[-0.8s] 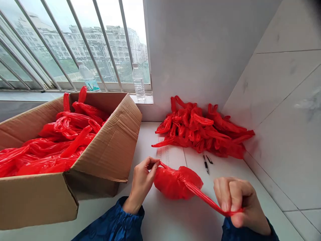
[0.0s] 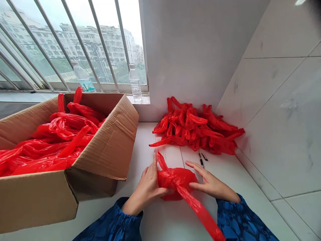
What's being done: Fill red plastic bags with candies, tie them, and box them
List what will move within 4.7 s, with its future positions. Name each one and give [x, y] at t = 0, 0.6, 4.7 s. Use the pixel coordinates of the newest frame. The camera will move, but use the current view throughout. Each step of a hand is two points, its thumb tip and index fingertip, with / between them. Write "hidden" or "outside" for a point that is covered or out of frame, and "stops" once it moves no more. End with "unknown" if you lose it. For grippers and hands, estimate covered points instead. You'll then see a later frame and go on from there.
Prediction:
left hand: [172, 189]/[159, 152] [169, 190]/[172, 170] [144, 198]/[147, 191]
right hand: [188, 185]/[184, 164] [171, 196]/[169, 169] [218, 133]/[217, 131]

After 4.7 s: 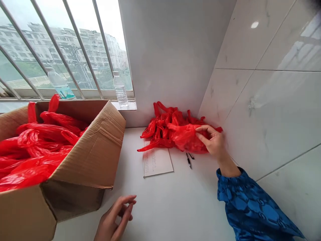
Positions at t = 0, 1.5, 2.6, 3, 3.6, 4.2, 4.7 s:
red plastic bag of candies: [188, 137] [156, 178] [158, 182] [160, 183] [163, 187] [164, 175] [157, 158]
left hand: [133, 206]/[136, 199] [160, 189]/[162, 181] [153, 179]/[156, 171] [156, 179]/[156, 183] [159, 168]/[161, 169] [163, 167]/[169, 164] [146, 152]/[149, 148]
right hand: [197, 133]/[197, 132] [172, 175]/[166, 176] [170, 174]/[165, 173] [167, 174]/[167, 178] [170, 171]/[168, 170] [171, 162]/[173, 169] [174, 145]/[175, 150]

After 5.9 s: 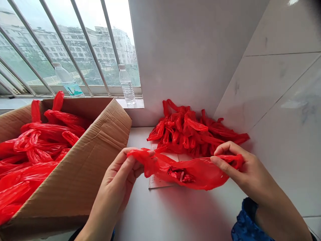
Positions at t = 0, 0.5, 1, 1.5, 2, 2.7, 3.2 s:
red plastic bag of candies: [185, 172] [183, 183] [180, 175] [183, 177] [173, 221] [171, 225] [171, 202]
left hand: [136, 154]/[142, 157] [152, 178]/[156, 156] [152, 186]/[154, 156] [142, 181]/[138, 154] [125, 169]/[127, 149] [170, 196]/[175, 167] [163, 169]/[162, 163]
right hand: [212, 158]/[217, 160] [227, 185]/[227, 157] [203, 170]/[197, 155] [232, 176]/[238, 172] [231, 162]/[215, 151] [172, 170]/[159, 184] [170, 182]/[166, 180]

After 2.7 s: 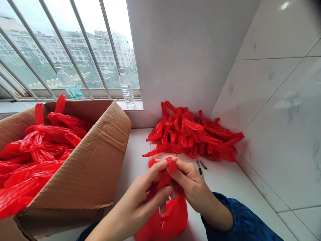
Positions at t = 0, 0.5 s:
red plastic bag of candies: [168, 213] [168, 193]
left hand: [167, 189]/[172, 163] [161, 165]/[160, 159]
right hand: [169, 165]/[157, 178] [167, 175]/[163, 174]

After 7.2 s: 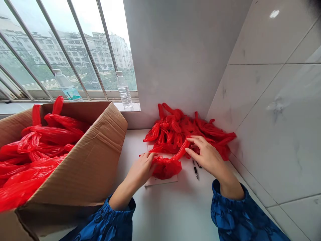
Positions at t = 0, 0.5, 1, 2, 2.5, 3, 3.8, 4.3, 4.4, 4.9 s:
red plastic bag of candies: [166, 167] [168, 166] [164, 175] [162, 163] [162, 166] [167, 170] [166, 167] [166, 168] stops
left hand: [154, 163]/[159, 157] [163, 160]/[164, 163] [164, 154]/[168, 152] unknown
right hand: [188, 148]/[186, 140] [178, 158]/[179, 140] [174, 173]/[169, 164] [171, 159]/[170, 140] [167, 167]/[162, 163] [170, 161]/[166, 164] [171, 162]/[166, 162] [170, 166]/[169, 154] [171, 168]/[171, 152] [167, 186]/[169, 168]

